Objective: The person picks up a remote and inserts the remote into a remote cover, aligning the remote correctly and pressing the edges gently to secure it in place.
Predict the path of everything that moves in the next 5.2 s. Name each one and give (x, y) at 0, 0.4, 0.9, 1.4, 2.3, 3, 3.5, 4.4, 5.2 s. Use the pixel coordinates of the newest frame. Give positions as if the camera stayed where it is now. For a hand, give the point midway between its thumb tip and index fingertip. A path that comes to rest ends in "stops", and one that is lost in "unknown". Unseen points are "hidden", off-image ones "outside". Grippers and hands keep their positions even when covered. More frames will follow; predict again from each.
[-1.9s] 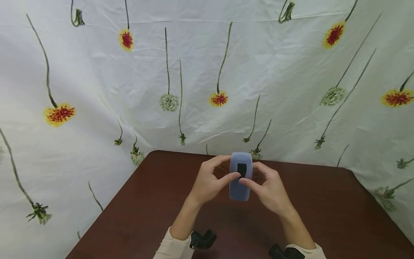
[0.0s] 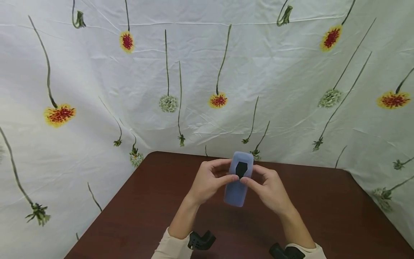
remote in translucent blue cover: (239, 179) (238, 177) (239, 176) (240, 174) (241, 173) (240, 172) (239, 168) (243, 162) (244, 165)
right hand: (232, 173) (232, 174) (233, 173) (233, 176) (233, 177) (236, 174) (234, 175) (234, 164) (235, 168)

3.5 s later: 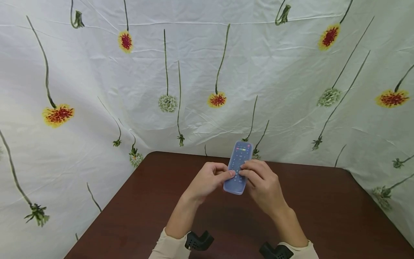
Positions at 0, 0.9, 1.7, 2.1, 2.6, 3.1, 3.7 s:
remote in translucent blue cover: (238, 168) (242, 161) (244, 165) (243, 171) (242, 183) (239, 193) (238, 200)
left hand: (226, 176) (230, 169) (231, 171) (232, 176) (230, 184) (228, 193) (227, 200)
right hand: (233, 174) (233, 164) (234, 168) (235, 173) (235, 184) (233, 193) (232, 200)

